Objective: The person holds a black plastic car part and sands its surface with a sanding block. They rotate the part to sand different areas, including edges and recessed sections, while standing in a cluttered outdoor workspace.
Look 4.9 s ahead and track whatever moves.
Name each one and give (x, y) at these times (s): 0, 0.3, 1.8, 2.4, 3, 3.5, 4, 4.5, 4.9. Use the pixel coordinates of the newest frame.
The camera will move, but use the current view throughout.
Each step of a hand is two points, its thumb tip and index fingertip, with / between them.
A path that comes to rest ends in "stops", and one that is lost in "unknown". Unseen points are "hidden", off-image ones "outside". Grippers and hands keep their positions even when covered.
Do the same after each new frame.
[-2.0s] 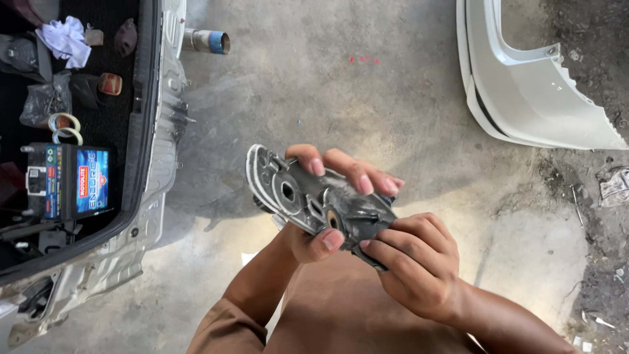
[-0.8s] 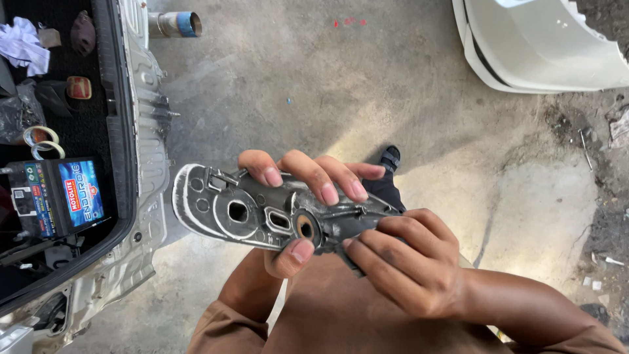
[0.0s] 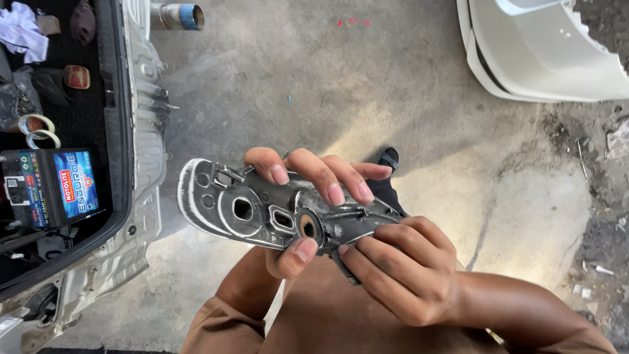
long black plastic car part: (293, 209) (294, 208) (298, 208) (299, 202) (299, 199) (313, 206) (343, 220) (335, 251) (329, 255)
folded dark sandpaper: (349, 267) (351, 268) (364, 270) (364, 267) (382, 229) (499, 257) (457, 266) (468, 281) (463, 272)
left hand: (315, 242)/(286, 175) (316, 242)/(285, 175) (324, 245)/(290, 178) (325, 240)/(290, 172) (325, 238)/(295, 166) (319, 243)/(289, 181) (344, 263)/(309, 185) (367, 296)/(329, 222) (377, 301)/(335, 220)
right hand: (362, 266)/(354, 244) (357, 267)/(352, 244) (359, 263)/(351, 248) (360, 256)/(349, 242) (358, 243)/(348, 240) (473, 238)/(486, 235) (440, 273)/(442, 249) (452, 294)/(449, 261) (449, 273)/(442, 246)

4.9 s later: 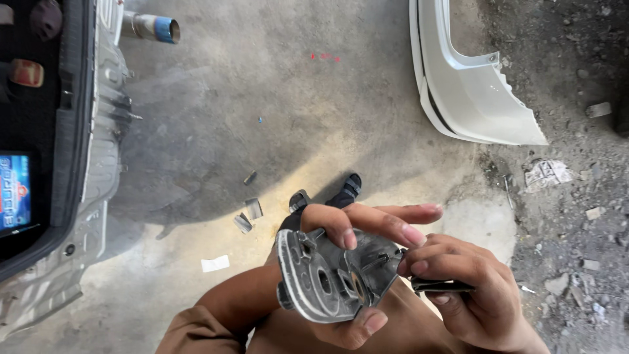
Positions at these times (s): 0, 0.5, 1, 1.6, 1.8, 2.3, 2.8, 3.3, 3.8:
long black plastic car part: (342, 270) (342, 270) (329, 262) (334, 231) (334, 231) (332, 222) (338, 220) (336, 223) (329, 224)
folded dark sandpaper: (440, 286) (403, 256) (405, 237) (404, 207) (408, 207) (405, 206) (419, 204) (403, 215) (404, 202)
left hand: (381, 310)/(351, 239) (368, 316)/(350, 245) (360, 300)/(344, 244) (358, 272)/(345, 210) (361, 267)/(348, 209) (355, 260)/(343, 200) (361, 259)/(350, 197) (360, 261)/(347, 206) (358, 261)/(346, 202)
right hand: (429, 287)/(423, 264) (394, 310)/(385, 313) (378, 301)/(377, 307) (377, 270)/(372, 277) (374, 280)/(373, 284) (372, 278)/(372, 281) (386, 268)/(384, 267) (375, 284)/(373, 284) (376, 277)/(369, 272)

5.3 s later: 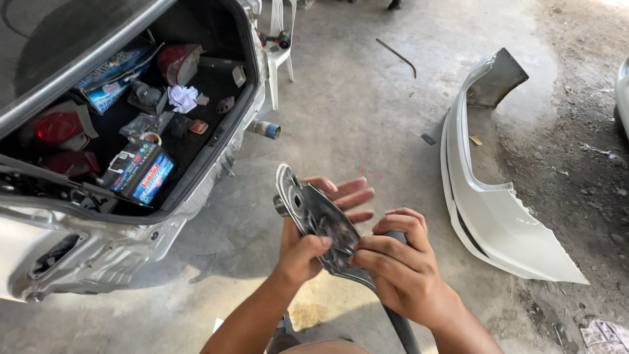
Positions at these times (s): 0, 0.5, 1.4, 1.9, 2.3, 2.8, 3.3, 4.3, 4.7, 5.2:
long black plastic car part: (332, 234) (247, 253) (223, 250) (247, 257) (253, 258) (265, 259) (265, 256) (250, 232) (258, 233) (281, 234)
folded dark sandpaper: (391, 239) (302, 277) (287, 266) (267, 287) (313, 311) (270, 326) (260, 311) (272, 275) (314, 272) (365, 340)
left hand: (328, 238)/(331, 185) (232, 253)/(263, 225) (200, 271)/(238, 237) (193, 273)/(237, 238) (200, 269)/(239, 235) (179, 276)/(240, 233) (185, 258)/(243, 235) (213, 236)/(260, 215) (220, 231)/(262, 213) (220, 219)/(266, 206)
right hand: (367, 261)/(356, 255) (285, 286)/(274, 283) (252, 307)/(240, 293) (241, 335)/(229, 310) (310, 320)/(329, 292) (260, 332)/(285, 298) (252, 306)/(262, 286) (263, 266)/(267, 255) (307, 271)/(315, 261) (388, 305)/(390, 303)

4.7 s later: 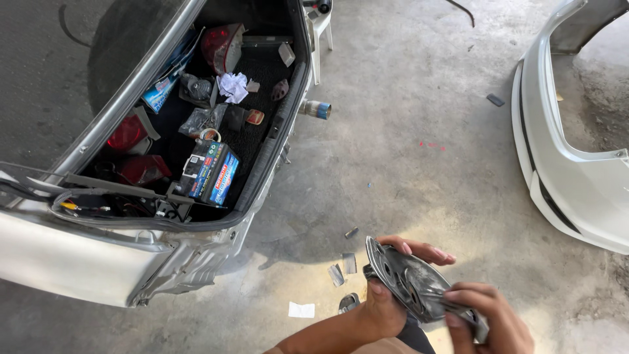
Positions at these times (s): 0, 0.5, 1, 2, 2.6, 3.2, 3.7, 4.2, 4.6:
long black plastic car part: (413, 283) (440, 283) (419, 295) outside outside outside outside outside outside
folded dark sandpaper: (460, 310) outside outside outside outside outside outside outside outside
left hand: (371, 285)/(403, 252) (364, 267)/(405, 242) (352, 225)/(393, 208) (495, 269)/(502, 268) (527, 310)/(575, 312) (564, 345)/outside outside outside outside
right hand: (449, 307)/(458, 297) (512, 319)/(511, 316) outside outside outside outside outside outside outside

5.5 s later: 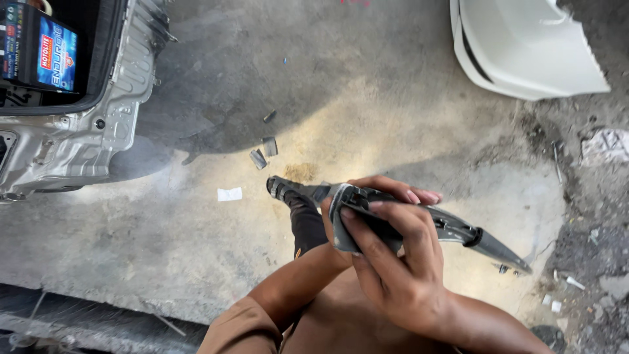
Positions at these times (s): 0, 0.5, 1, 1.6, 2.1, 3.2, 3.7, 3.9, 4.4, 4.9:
long black plastic car part: (447, 226) (453, 222) (440, 212) (426, 199) (437, 189) (417, 222) (424, 222) (424, 222) (428, 216) (425, 214)
folded dark sandpaper: (369, 232) (379, 224) (382, 232) (455, 251) (407, 225) (409, 265) (412, 266) (408, 262) (421, 256) (407, 248)
left hand: (318, 198)/(406, 204) (339, 196)/(416, 199) (350, 193)/(416, 196) (347, 181)/(406, 175) (385, 191)/(425, 178) (381, 203)/(456, 217) (378, 202)/(455, 217) (382, 203)/(454, 219) (370, 199)/(447, 209) (376, 197)/(455, 210)
right hand: (361, 252)/(357, 224) (365, 237)/(356, 203) (384, 245)/(366, 216) (451, 256)/(456, 237) (393, 220)/(397, 196) (408, 249)/(414, 236) (411, 248)/(415, 236) (406, 248)/(411, 235) (415, 244)/(422, 229) (402, 235)/(411, 220)

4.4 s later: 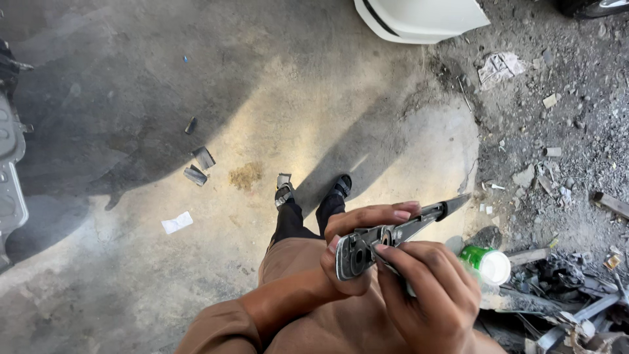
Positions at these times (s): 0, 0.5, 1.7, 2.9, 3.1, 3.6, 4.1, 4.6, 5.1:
long black plastic car part: (391, 234) (389, 237) (429, 318) (436, 296) (439, 298) (445, 284) (445, 284) (441, 284) (435, 264)
folded dark sandpaper: (395, 270) (381, 271) (443, 277) (506, 295) (490, 290) (503, 277) (509, 265) (492, 288) (473, 268)
left hand: (332, 238)/(405, 217) (339, 241)/(412, 218) (418, 300)/(488, 231) (433, 283)/(499, 208) (434, 284)/(494, 209) (438, 275)/(465, 264) (435, 275)/(461, 267) (438, 272)/(461, 268) (426, 242)/(463, 247)
right hand: (385, 257)/(388, 245) (372, 255)/(377, 243) (448, 295)/(459, 278) (486, 290)/(491, 282) (470, 288)/(472, 270) (479, 274)/(495, 267) (494, 259)/(507, 255) (476, 284)/(489, 271) (463, 254)/(477, 250)

